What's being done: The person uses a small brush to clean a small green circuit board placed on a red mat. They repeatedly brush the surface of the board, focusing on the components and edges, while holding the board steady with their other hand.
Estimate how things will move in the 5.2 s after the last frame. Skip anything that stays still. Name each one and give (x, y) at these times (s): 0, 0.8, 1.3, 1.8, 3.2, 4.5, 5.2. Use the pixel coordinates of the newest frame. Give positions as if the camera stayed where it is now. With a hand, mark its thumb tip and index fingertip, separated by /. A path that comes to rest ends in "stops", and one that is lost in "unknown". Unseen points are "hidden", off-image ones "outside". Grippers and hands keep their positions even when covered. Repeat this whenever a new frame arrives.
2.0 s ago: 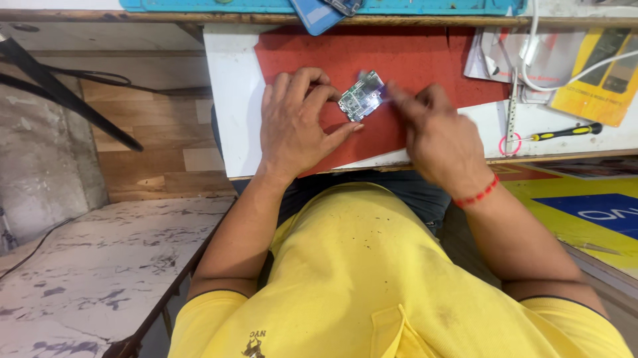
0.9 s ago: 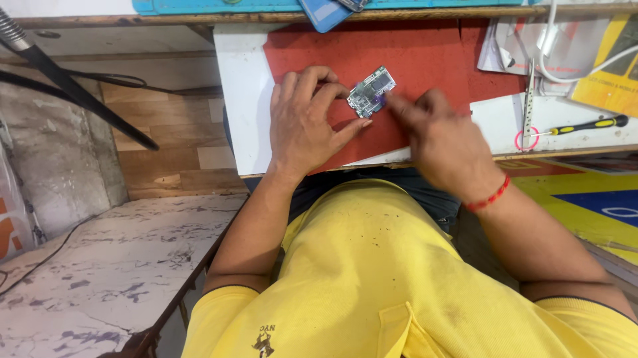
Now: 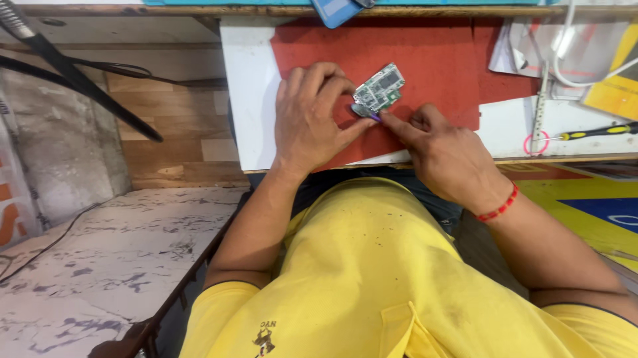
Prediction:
small purple-handled toothbrush: (374, 116) (399, 78) (370, 107) (380, 102) (374, 102) (372, 80) (387, 81)
left hand: (372, 122)/(349, 92) (365, 123)/(339, 85) (364, 122)/(339, 80) (364, 122)/(340, 84) (354, 114)/(345, 83) (356, 121)/(344, 80) (358, 115)/(348, 74)
right hand: (413, 143)/(385, 114) (439, 104)/(411, 71) (424, 133)/(380, 103) (428, 126)/(390, 98) (415, 127)/(383, 99) (422, 93)/(378, 77) (431, 102)/(397, 77)

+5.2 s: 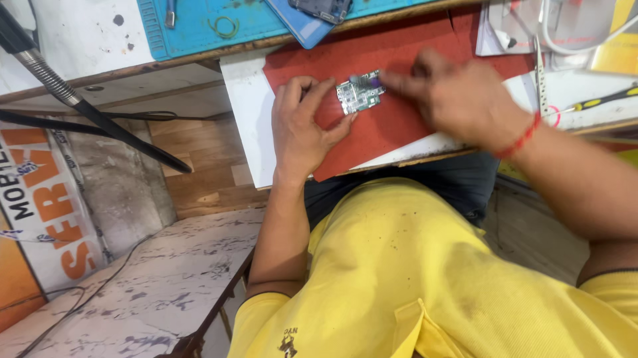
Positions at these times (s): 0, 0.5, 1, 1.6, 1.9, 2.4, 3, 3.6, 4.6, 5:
small purple-handled toothbrush: (375, 82) (365, 100) (380, 103) (373, 79) (363, 101) (358, 110) (357, 108) (350, 107) (316, 128) (325, 119)
small green circuit board: (360, 92) (350, 94) (349, 96) (351, 97) (349, 96) (348, 96) (346, 95) (337, 92) (326, 94) (335, 92)
left hand: (351, 118)/(334, 82) (354, 119)/(330, 97) (355, 117)/(327, 97) (353, 118)/(328, 97) (351, 119)/(327, 95) (349, 120)/(325, 96) (349, 121)/(324, 97) (353, 139)/(339, 117) (313, 156)/(310, 129) (304, 143)/(311, 112)
right hand: (421, 95)/(384, 77) (411, 130)/(371, 98) (419, 133)/(388, 102) (409, 106)/(379, 74) (407, 128)/(367, 97) (409, 128)/(364, 109) (406, 117)/(369, 96) (378, 139)/(357, 106) (350, 102)/(324, 84) (362, 94)/(340, 66)

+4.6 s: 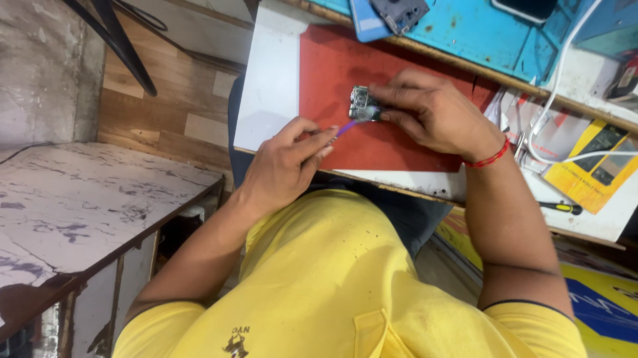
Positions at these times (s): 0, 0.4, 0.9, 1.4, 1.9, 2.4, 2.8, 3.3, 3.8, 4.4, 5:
small purple-handled toothbrush: (345, 129) (347, 124) (333, 94) (337, 102) (347, 124) (358, 119) (340, 103) (346, 119) (338, 114) (350, 119) (336, 99)
left hand: (328, 153)/(340, 127) (317, 136)/(338, 112) (311, 122)/(326, 100) (318, 125)/(330, 104) (323, 140)/(336, 127) (329, 132)/(340, 114) (326, 128)/(337, 114) (314, 130)/(334, 117) (308, 127)/(331, 111) (322, 136)/(340, 122) (315, 130)/(335, 112)
right hand: (383, 121)/(369, 94) (388, 118)/(383, 85) (390, 118)/(385, 88) (388, 107)/(380, 81) (390, 107)/(381, 79) (390, 110)/(382, 83) (388, 109)/(381, 83) (388, 112)/(380, 84) (386, 116)/(382, 90) stops

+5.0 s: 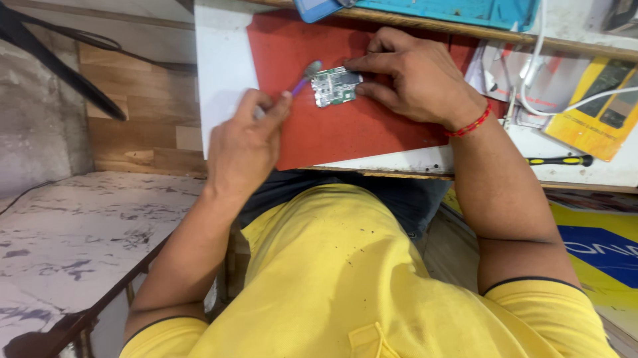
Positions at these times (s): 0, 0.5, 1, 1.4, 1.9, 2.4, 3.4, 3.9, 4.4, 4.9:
small purple-handled toothbrush: (298, 87) (296, 91) (308, 104) (294, 87) (315, 109) (311, 104) (312, 96) (316, 113) (304, 104) (309, 105)

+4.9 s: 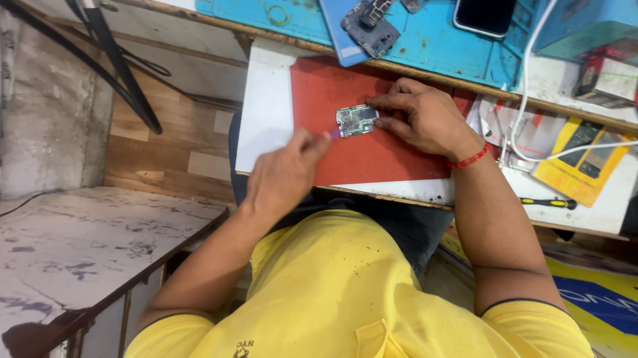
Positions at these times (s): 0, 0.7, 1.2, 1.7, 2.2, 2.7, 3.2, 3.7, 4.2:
small purple-handled toothbrush: (336, 132) (349, 138) (346, 135) (350, 129) (350, 128) (341, 115) (324, 124) (323, 122) (333, 136)
left hand: (314, 154)/(329, 137) (318, 159)/(339, 138) (315, 154)/(338, 135) (322, 151)/(338, 133) (325, 151)/(344, 130) (320, 145)/(337, 129) (311, 151)/(319, 134) (311, 149)/(318, 133) (315, 152)/(326, 135)

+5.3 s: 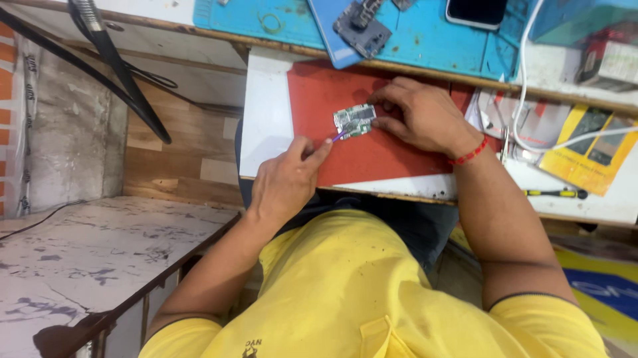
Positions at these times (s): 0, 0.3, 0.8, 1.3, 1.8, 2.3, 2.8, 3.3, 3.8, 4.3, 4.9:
small purple-handled toothbrush: (338, 137) (326, 120) (319, 119) (330, 125) (331, 123) (339, 123) (347, 121) (351, 131) (342, 137) (327, 133) (320, 121)
left hand: (313, 157)/(330, 138) (309, 151)/(323, 132) (300, 154)/(314, 130) (310, 156)/(329, 135) (317, 146)/(327, 127) (320, 151)/(334, 130) (325, 146)/(338, 125) (327, 149)/(341, 129) (313, 154)/(330, 134) (301, 152)/(314, 131) (303, 152)/(314, 131)

